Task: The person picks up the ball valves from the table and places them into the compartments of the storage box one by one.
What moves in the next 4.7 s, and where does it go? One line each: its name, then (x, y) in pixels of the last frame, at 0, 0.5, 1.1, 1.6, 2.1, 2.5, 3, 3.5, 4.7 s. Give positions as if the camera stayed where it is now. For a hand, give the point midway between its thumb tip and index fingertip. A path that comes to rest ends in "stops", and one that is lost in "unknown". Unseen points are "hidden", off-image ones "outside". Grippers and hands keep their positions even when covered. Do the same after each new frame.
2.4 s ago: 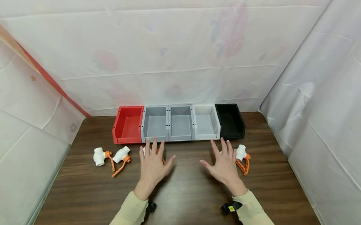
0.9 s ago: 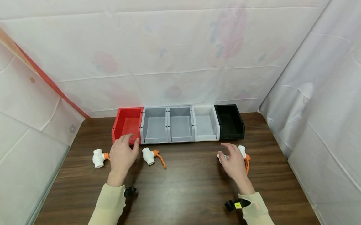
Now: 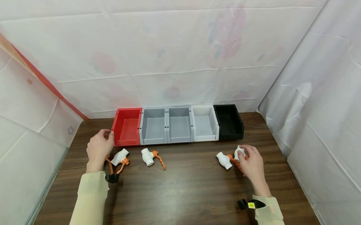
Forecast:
white ball valve with orange handle: (240, 154) (240, 154) (240, 154) (240, 154) (240, 154) (240, 154) (240, 153) (241, 153) (238, 137)
right hand: (235, 150) (241, 151) (235, 153) (232, 154) (231, 155) (230, 155) (231, 155) (233, 154) (231, 139)

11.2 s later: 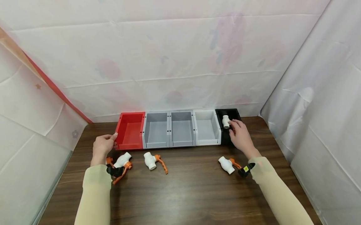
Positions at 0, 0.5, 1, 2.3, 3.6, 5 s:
white ball valve with orange handle: (227, 164) (227, 164) (227, 164) (226, 164) (222, 150) (209, 122)
right hand: (225, 127) (223, 144) (223, 163) (220, 168) (215, 152) (202, 125)

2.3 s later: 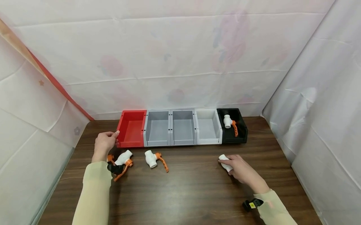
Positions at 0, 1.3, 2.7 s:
white ball valve with orange handle: (227, 164) (223, 149) (211, 121)
right hand: (221, 168) (216, 152) (203, 124)

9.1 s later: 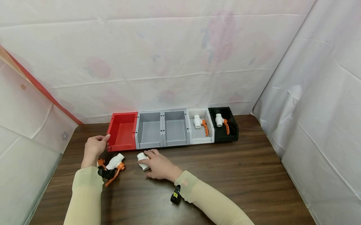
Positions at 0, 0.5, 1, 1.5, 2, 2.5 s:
white ball valve with orange handle: (144, 161) (144, 161) (144, 161) (143, 161) (143, 158) (145, 150)
right hand: (136, 170) (134, 168) (136, 166) (135, 165) (134, 162) (137, 155)

